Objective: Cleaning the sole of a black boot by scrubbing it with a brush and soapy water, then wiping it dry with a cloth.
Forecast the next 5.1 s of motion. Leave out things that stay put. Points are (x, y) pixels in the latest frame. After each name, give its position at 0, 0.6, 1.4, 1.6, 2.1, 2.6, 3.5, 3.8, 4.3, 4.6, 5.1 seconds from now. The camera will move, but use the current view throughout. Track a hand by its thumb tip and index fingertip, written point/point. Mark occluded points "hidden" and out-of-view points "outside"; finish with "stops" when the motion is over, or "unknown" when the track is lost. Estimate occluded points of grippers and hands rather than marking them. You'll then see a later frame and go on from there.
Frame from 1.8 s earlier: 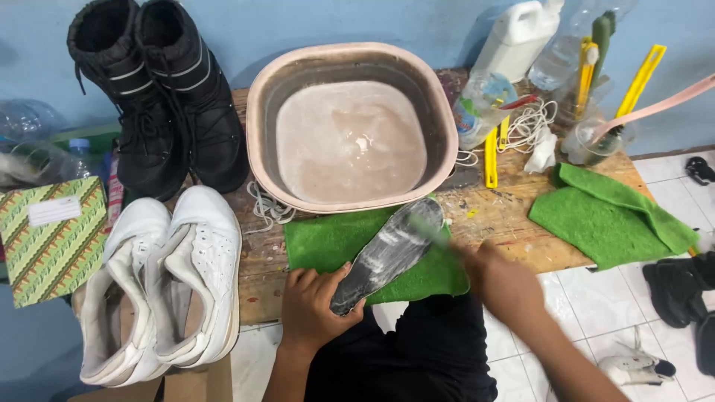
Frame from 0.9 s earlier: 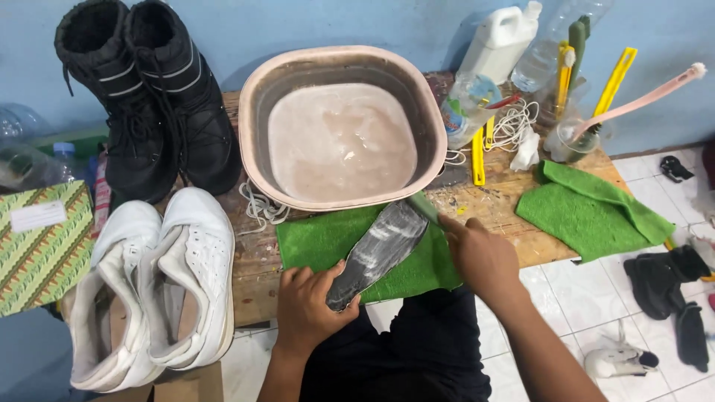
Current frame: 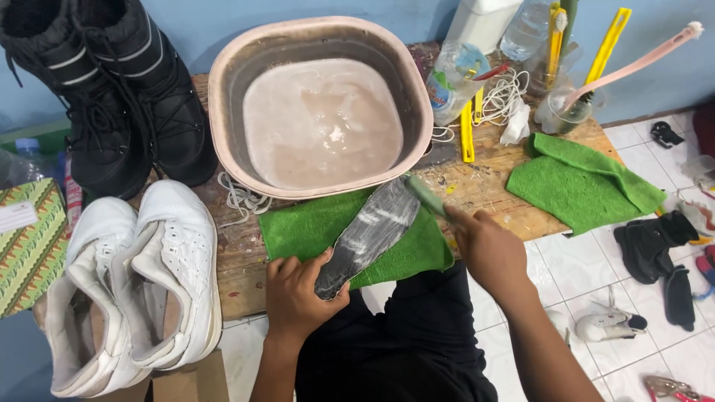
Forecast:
green scrubbing brush: (438, 207) (407, 252) (392, 246) (361, 283) (402, 228) (428, 225) (384, 257) (434, 218) (393, 252) (432, 213) (389, 268)
right hand: (455, 231)/(448, 209) (431, 284)/(415, 255) (417, 272)/(411, 263) (387, 307)/(371, 280) (422, 251)/(410, 231) (452, 257)/(440, 240) (407, 288)/(394, 261) (453, 245)/(446, 224) (414, 285)/(402, 275) (453, 238)/(445, 225) (415, 301)/(399, 268)

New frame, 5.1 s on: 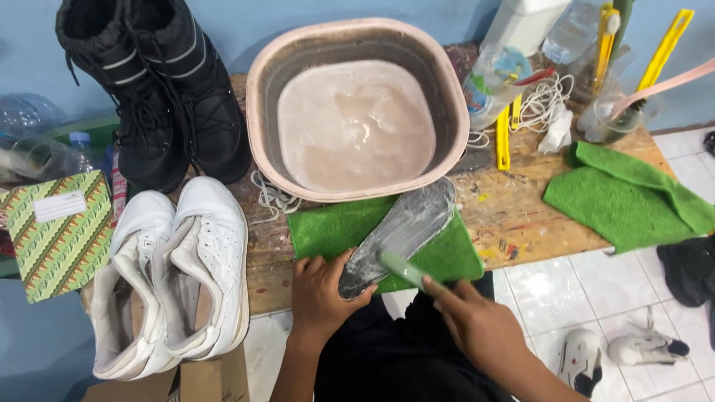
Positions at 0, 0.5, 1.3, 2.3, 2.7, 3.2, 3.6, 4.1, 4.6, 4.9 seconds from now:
green scrubbing brush: (416, 276) (462, 240) (465, 213) (449, 215) (439, 219) (454, 211) (442, 218) (419, 258) (406, 272) (389, 286)
right hand: (440, 312)/(426, 277) (484, 266)/(475, 243) (480, 236)/(474, 215) (471, 231)/(458, 218) (454, 238)/(447, 223) (467, 229)/(461, 211) (459, 240)/(449, 220) (434, 286)/(422, 264) (438, 292)/(430, 290) (414, 296)/(399, 278)

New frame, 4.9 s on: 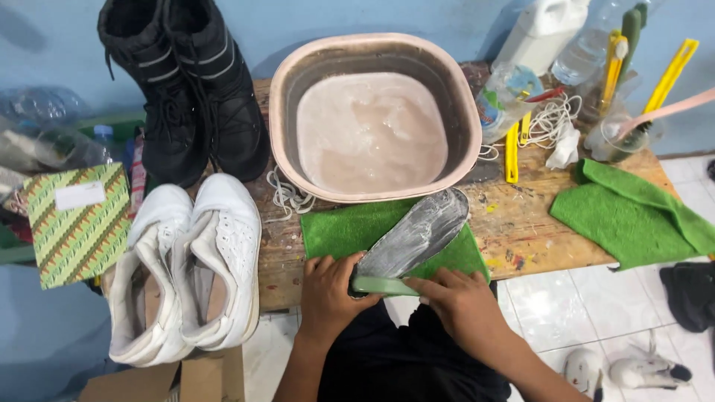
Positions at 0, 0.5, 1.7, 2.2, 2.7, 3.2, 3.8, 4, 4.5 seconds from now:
green scrubbing brush: (399, 287) (416, 274) (404, 267) (434, 248) (415, 269) (391, 272) (385, 271) (410, 270) (415, 239)
right hand: (423, 298)/(409, 280) (442, 275)/(426, 263) (412, 260)/(425, 259) (451, 240)/(469, 239) (425, 257)/(443, 255) (396, 266)/(412, 253) (390, 262)/(413, 252) (415, 263)/(428, 253) (422, 234)/(440, 224)

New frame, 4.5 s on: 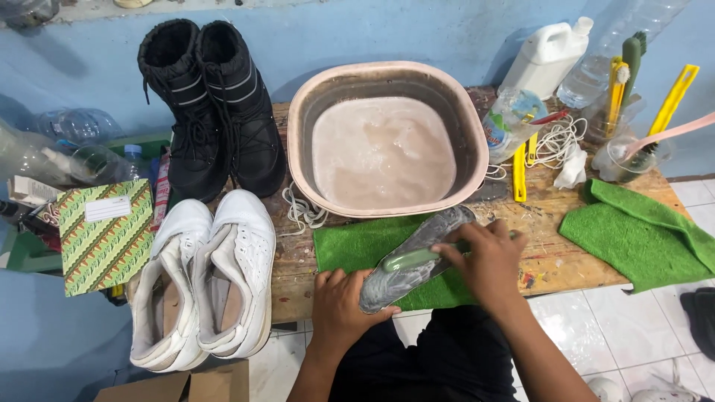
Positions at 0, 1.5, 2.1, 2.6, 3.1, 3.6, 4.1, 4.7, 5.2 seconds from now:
green scrubbing brush: (425, 256) (445, 276) (452, 270) (415, 292) (428, 284) (488, 251) (465, 260) (418, 271) (455, 246)
right hand: (432, 251)/(449, 241) (452, 268)/(468, 264) (461, 264)/(483, 265) (422, 286)/(444, 283) (443, 277)/(456, 276) (501, 246)/(522, 254) (485, 261)/(502, 259) (432, 266)/(442, 259) (464, 243)/(487, 245)

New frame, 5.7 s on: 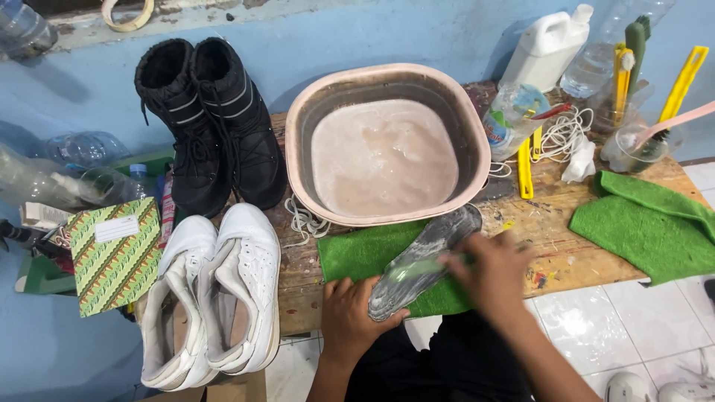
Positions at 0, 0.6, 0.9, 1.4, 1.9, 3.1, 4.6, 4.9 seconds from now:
black shoe insole: (426, 260) (426, 260) (428, 260) (427, 260) (428, 261) (425, 261) (403, 273) (404, 271)
green scrubbing brush: (429, 267) (431, 270) (408, 300) (436, 261) (486, 226) (438, 251) (480, 233) (478, 239)
left hand: (408, 312)/(377, 283) (407, 310)/(377, 283) (408, 312)/(378, 284) (406, 309)/(378, 283) (407, 308)/(378, 282) (405, 310)/(378, 288) (376, 321)/(355, 296) (378, 323)/(354, 295)
right hand: (439, 260)/(460, 253) (445, 265)/(458, 256) (417, 294)/(435, 282) (450, 254)/(460, 245) (505, 220)/(525, 223) (444, 247)/(470, 238) (508, 226)/(515, 231) (498, 227)/(509, 232)

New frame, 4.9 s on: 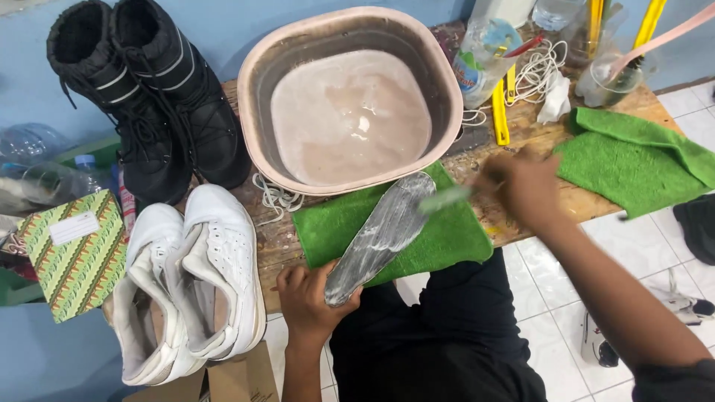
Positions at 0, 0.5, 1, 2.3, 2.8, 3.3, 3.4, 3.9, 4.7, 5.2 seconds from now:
green scrubbing brush: (456, 195) (399, 256) (448, 202) (416, 119) (416, 114) (414, 116) (413, 116) (412, 120) (413, 126) (409, 116)
right hand: (475, 181)/(486, 184) (404, 251)/(426, 231) (466, 192)/(475, 191) (426, 101)/(440, 87) (423, 101)/(443, 84) (425, 103)/(444, 86) (423, 105)/(442, 91) (421, 108)/(442, 92) (417, 115)/(435, 94) (417, 107)/(442, 91)

